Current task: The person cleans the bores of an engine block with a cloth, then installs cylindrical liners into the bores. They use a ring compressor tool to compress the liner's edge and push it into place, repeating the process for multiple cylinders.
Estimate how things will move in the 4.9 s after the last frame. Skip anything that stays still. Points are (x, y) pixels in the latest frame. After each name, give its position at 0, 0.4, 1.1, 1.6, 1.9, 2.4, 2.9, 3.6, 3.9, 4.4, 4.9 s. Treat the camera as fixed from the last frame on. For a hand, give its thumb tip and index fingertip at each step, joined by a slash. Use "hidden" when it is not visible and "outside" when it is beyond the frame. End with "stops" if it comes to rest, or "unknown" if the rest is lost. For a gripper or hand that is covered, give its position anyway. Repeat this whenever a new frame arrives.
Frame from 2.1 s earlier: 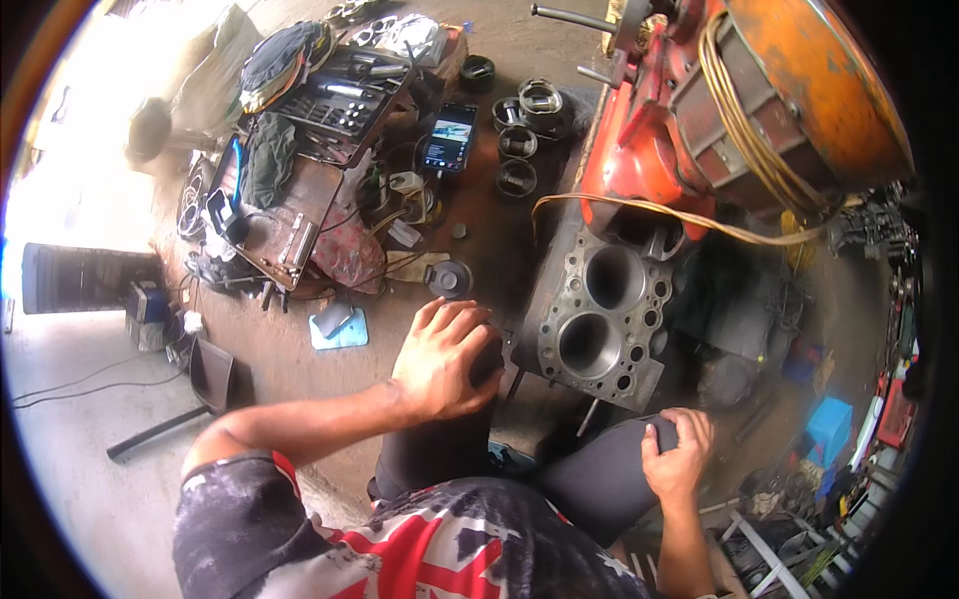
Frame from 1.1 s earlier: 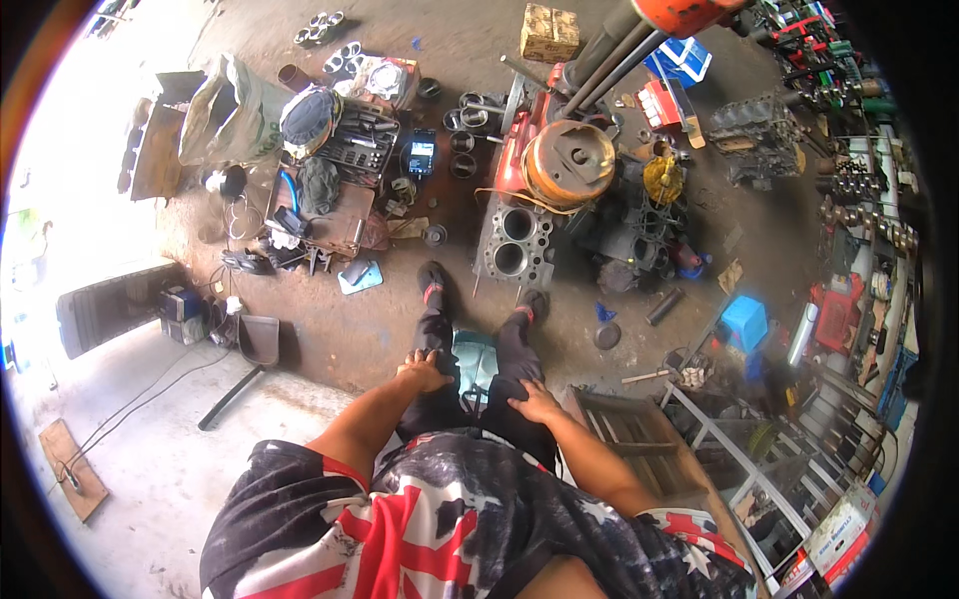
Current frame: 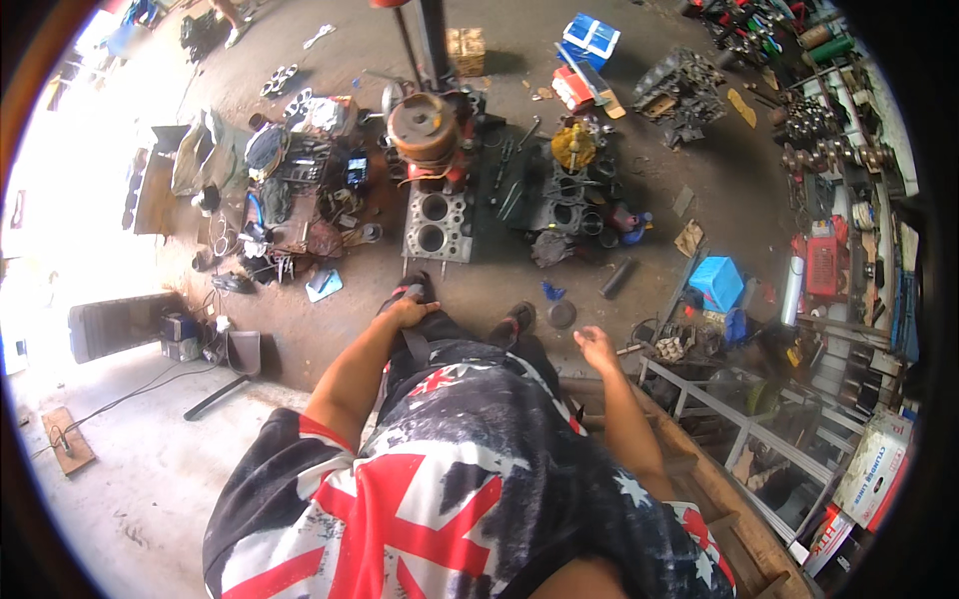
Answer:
left hand: (441, 304)/(420, 298) (456, 294)/(441, 282) outside outside (264, 19)/(283, 37) (247, 139)/(271, 158) (286, 55)/(298, 92) (488, 179)/(471, 205) (591, 123)/(587, 126) (447, 20)/(450, 32) outside
right hand: (573, 334)/(582, 330) (619, 318)/(624, 318) (665, 190)/(669, 195) (660, 217)/(659, 227) (613, 79)/(619, 87) outside outside outside (354, 23)/(344, 31) (396, 31)/(400, 35) (397, 83)/(397, 89)

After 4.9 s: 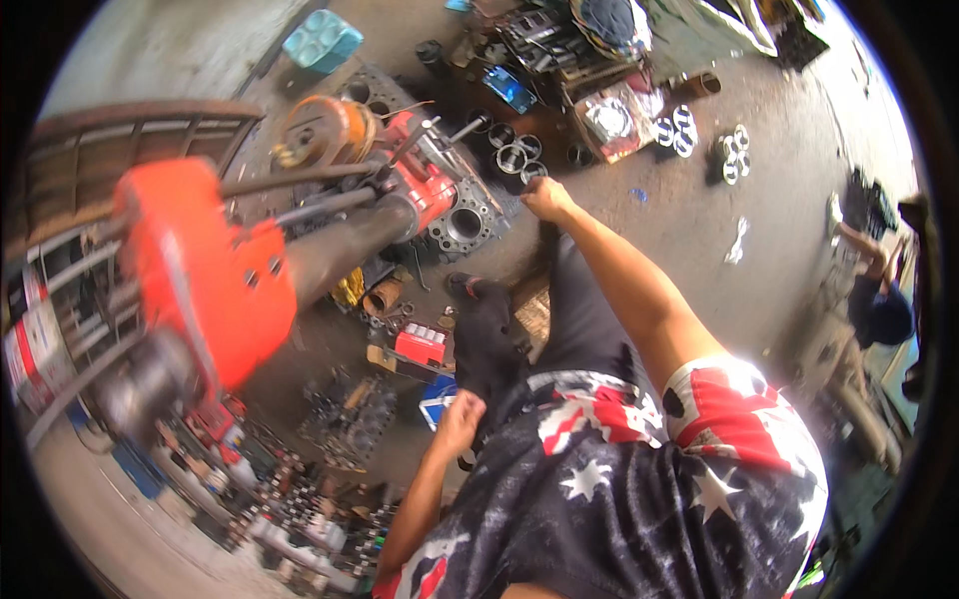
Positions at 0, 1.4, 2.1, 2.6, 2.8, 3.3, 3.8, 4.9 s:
red cylinder boring machine: (382, 207) (392, 163) (395, 159) (390, 155) (392, 153) (386, 168) stops
yellow and dark grey cloth: (349, 288) (349, 288) (349, 288) (349, 288) (349, 288) (349, 288) (341, 275) (444, 284)
file with yellow and red handle: hidden hidden hidden hidden hidden hidden (330, 277) (388, 274)
left hand: (485, 405)/(480, 407) (365, 211)/(376, 190) (351, 193)/(359, 174) (342, 178)/(350, 161) (348, 176)/(348, 172) (315, 290)/(312, 295) (343, 272)/(342, 282) (397, 287)/(396, 276)
right hand: (523, 198)/(525, 194) (434, 137)/(436, 133) (429, 114)/(425, 123) (420, 105)/(415, 112) (415, 95)/(416, 101) (542, 152)/(543, 159) (577, 228)/(578, 232) (461, 249)/(434, 264)

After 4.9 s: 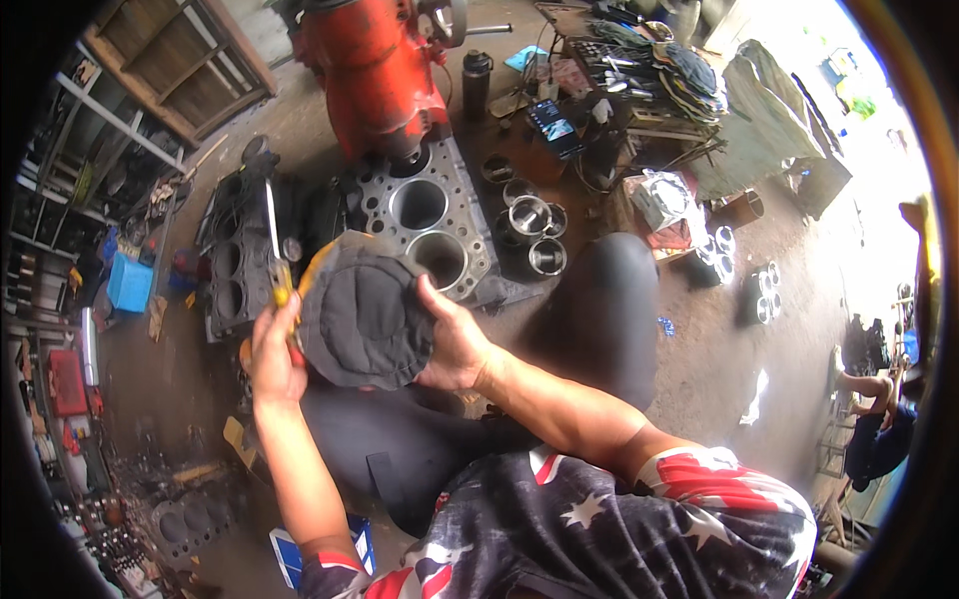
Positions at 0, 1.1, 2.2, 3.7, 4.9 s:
yellow and dark grey cloth: (364, 311) (452, 157) (358, 213) (408, 259) (471, 294)
file with yellow and red handle: (279, 270) (201, 231) (226, 195) (194, 235) (216, 219)
left hand: (280, 299)/(291, 286) (211, 227)/(221, 227) (236, 194)/(245, 198) (203, 231)/(214, 232) (224, 215)/(235, 220)
right hand: (427, 262)/(363, 284) (451, 177)/(457, 145) (357, 224)/(360, 210) (427, 267)/(420, 248) (448, 290)/(468, 222)

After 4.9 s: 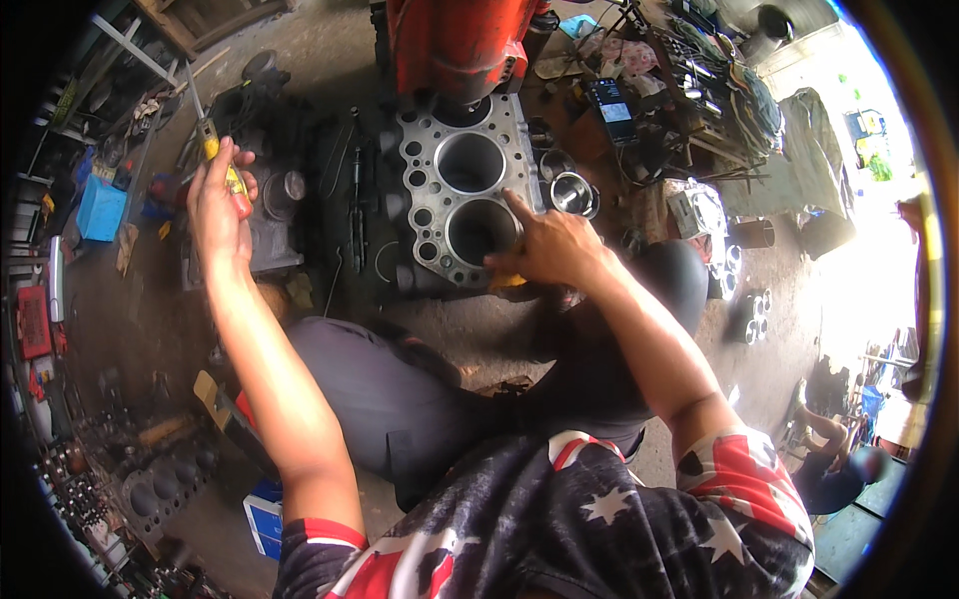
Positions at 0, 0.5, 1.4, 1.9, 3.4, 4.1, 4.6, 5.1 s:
yellow and dark grey cloth: (512, 276) (510, 268) (497, 228) (465, 185) (461, 130) (357, 228) (442, 195) (212, 231)
file with yellow and red handle: (211, 144) (211, 143) (218, 142) (221, 142) (221, 146) (227, 157) (341, 154) (163, 214)
left hand: (224, 140)/(236, 147) (227, 140)/(237, 146) (231, 140)/(240, 145) (236, 141)/(243, 148) (233, 144)/(242, 154) (244, 150)/(249, 164) (379, 178)/(370, 185) (193, 242)/(172, 236)
right hand: (490, 267)/(519, 192) (485, 252)/(513, 180) (474, 211)/(511, 149) (439, 188)/(484, 126) (461, 150)/(464, 133) (369, 242)/(379, 224) (486, 145)/(441, 160) (678, 246)/(687, 224)

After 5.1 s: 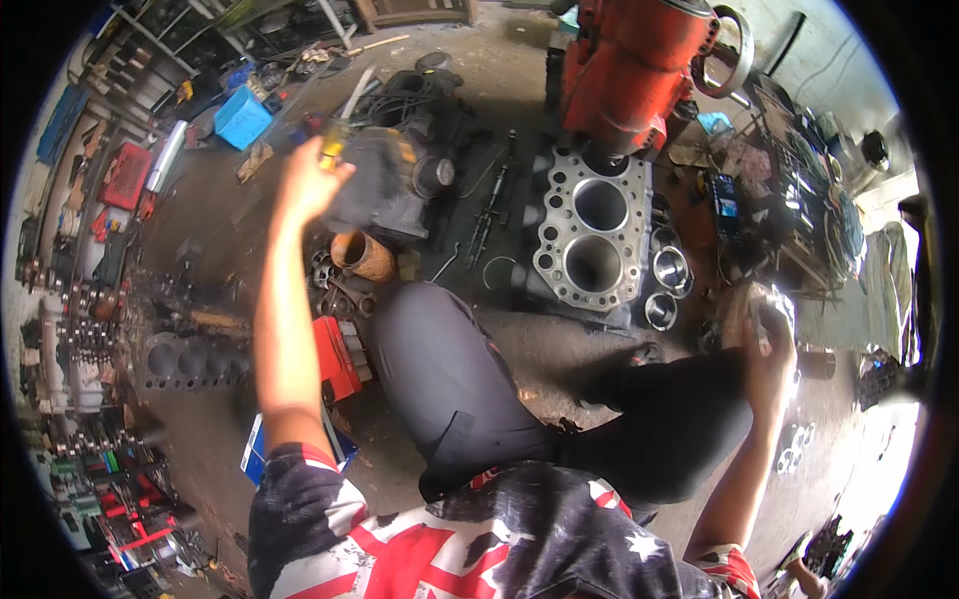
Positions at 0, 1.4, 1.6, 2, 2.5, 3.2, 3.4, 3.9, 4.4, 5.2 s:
yellow and dark grey cloth: (375, 168) (347, 190) stops
short metal pin: hidden hidden hidden hidden hidden (814, 142) (757, 161) (650, 153) (732, 160) (672, 161)
short metal pin: hidden hidden hidden hidden hidden (811, 144) (754, 165) (638, 157) (578, 140) (578, 163)
short metal pin: hidden hidden hidden hidden hidden (809, 146) (752, 169) (632, 163) (566, 140) hidden
left hand: (352, 169)/(335, 157) (346, 263)/(355, 263) (345, 314)/(364, 315) (436, 314)/(401, 275) (436, 311)/(399, 274) (430, 312)/(402, 275) (528, 277)/(512, 237) (634, 163)/(644, 159) (575, 149)/(579, 147) (585, 166)/(578, 163)
right hand: (745, 322)/(758, 308) (776, 327)/(768, 341) (810, 264)/(804, 266) (808, 181)/(804, 181) (783, 147)/(785, 149) (817, 147)/(821, 147) (772, 177)/(776, 165) (663, 168)/(664, 159) (749, 178)/(734, 167) (682, 169)/(683, 167)

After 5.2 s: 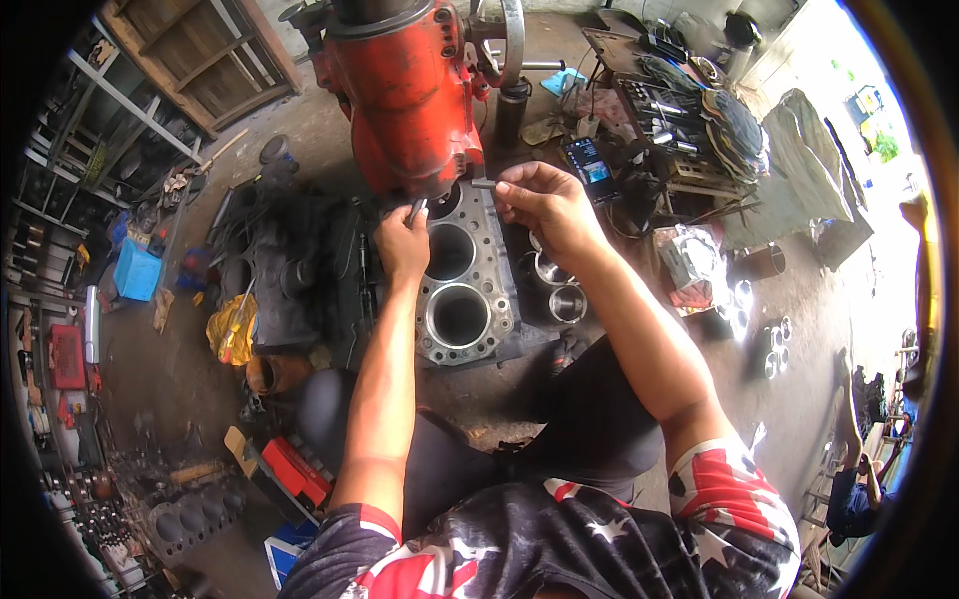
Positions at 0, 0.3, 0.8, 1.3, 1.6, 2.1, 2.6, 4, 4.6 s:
short metal pin: (485, 183) (485, 184) (471, 187) (457, 192) (450, 191) (457, 186) hidden hidden hidden
short metal pin: (415, 211) (413, 210) (404, 208) (397, 201) (394, 204) hidden hidden hidden hidden
short metal pin: hidden hidden hidden hidden hidden (431, 223) (412, 220) (418, 209) (376, 203)
left hand: (422, 211)/(415, 210) (424, 206)/(417, 213) (416, 205)/(412, 206) (407, 198)/(401, 194) (406, 198)/(398, 194) (435, 222)/(428, 218) (420, 222)/(409, 223) (432, 201)/(422, 204) (387, 195)/(382, 205)
right hand: (499, 186)/(502, 181) (495, 185)/(497, 186) (476, 190)/(478, 190) (459, 191)/(463, 195) (450, 192)/(453, 193) (451, 194)/(458, 185) (453, 189)/(458, 184) (435, 221)/(461, 182) (417, 214)/(458, 180)

